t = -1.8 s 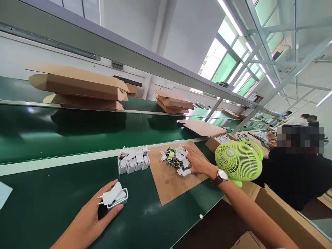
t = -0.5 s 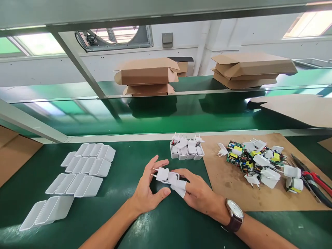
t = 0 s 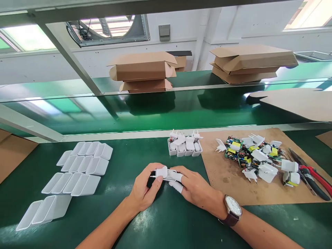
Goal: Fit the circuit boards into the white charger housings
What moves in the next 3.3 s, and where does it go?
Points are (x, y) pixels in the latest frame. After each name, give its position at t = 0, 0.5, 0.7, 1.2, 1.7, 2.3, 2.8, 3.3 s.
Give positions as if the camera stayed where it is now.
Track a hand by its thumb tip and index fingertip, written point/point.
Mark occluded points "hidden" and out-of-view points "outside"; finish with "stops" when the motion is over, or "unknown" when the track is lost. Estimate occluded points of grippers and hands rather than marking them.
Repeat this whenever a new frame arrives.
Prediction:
white charger with plug cap: (166, 174) (168, 179) (167, 183) (167, 184) (154, 162) hidden hidden hidden
left hand: (159, 176)/(163, 167) (172, 194)/(156, 162) (173, 193)/(157, 169) (172, 195)/(157, 169) (158, 167)/(149, 148) (141, 171)/(138, 152) (64, 211)/(53, 199) (170, 152)/(160, 136)
right hand: (175, 182)/(166, 175) (172, 177)/(165, 171) (172, 177)/(165, 178) (172, 177)/(164, 178) (172, 188)/(162, 177) (182, 198)/(168, 197) (174, 191)/(162, 189) (197, 145)/(194, 142)

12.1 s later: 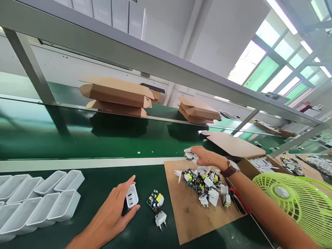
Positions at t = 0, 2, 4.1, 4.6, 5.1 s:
white charger housing: (132, 196) hidden hidden hidden (124, 197)

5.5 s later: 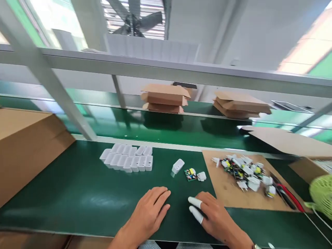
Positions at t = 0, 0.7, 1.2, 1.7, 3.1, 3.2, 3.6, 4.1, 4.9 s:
circuit board with plug cap: (193, 175) (193, 174) (196, 172) (190, 162) (190, 166) (190, 167) (189, 167) hidden hidden
left hand: (165, 203)/(172, 193) (184, 171)/(182, 156) (186, 177)/(180, 156) (181, 173)/(180, 160) (182, 171)/(184, 159) (182, 171)/(184, 159) (183, 172)/(185, 160) (180, 170)/(178, 154) (184, 170)/(182, 162)
right hand: (195, 204)/(189, 200) (199, 176)/(193, 169) (201, 175)/(197, 165) (195, 167)/(193, 154) (197, 172)/(192, 157) (197, 172)/(192, 157) (195, 173)/(190, 160) (189, 173)/(183, 167) (189, 173)/(185, 168)

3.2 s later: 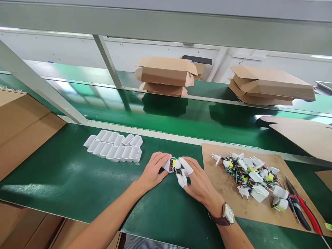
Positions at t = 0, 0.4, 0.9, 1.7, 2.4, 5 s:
white charger housing: (168, 165) (168, 166) (165, 160) (168, 160) (164, 163) (197, 148)
white charger housing: (135, 155) (135, 155) (135, 155) (135, 155) (135, 155) (163, 159)
left hand: (170, 167)/(172, 155) (170, 169)/(173, 156) (166, 166)/(167, 148) (170, 168)/(170, 159) (167, 165)/(165, 165) (166, 167)/(165, 167)
right hand: (185, 173)/(178, 157) (183, 173)/(176, 159) (176, 172)/(169, 165) (177, 171)/(172, 166) (176, 171)/(172, 166) (183, 165)/(180, 158)

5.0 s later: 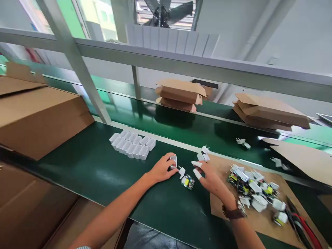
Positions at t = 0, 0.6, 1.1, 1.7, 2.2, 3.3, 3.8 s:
white charger housing: (173, 162) (172, 160) (174, 161) (174, 162) (177, 170) (179, 169) (181, 169)
circuit board with plug cap: (187, 181) (184, 182) (187, 185) (186, 181) (186, 178) (191, 172) (191, 172)
left hand: (176, 169)/(176, 168) (175, 165)/(173, 165) (175, 166)/(176, 155) (175, 167)/(175, 150) (179, 178)/(179, 166) (178, 173)/(186, 159) (180, 173)/(188, 160)
right hand: (192, 168)/(189, 162) (187, 188)/(186, 167) (182, 194)/(183, 178) (196, 185)/(189, 175) (190, 184)/(188, 172) (195, 180)/(193, 166) (194, 179)/(195, 165)

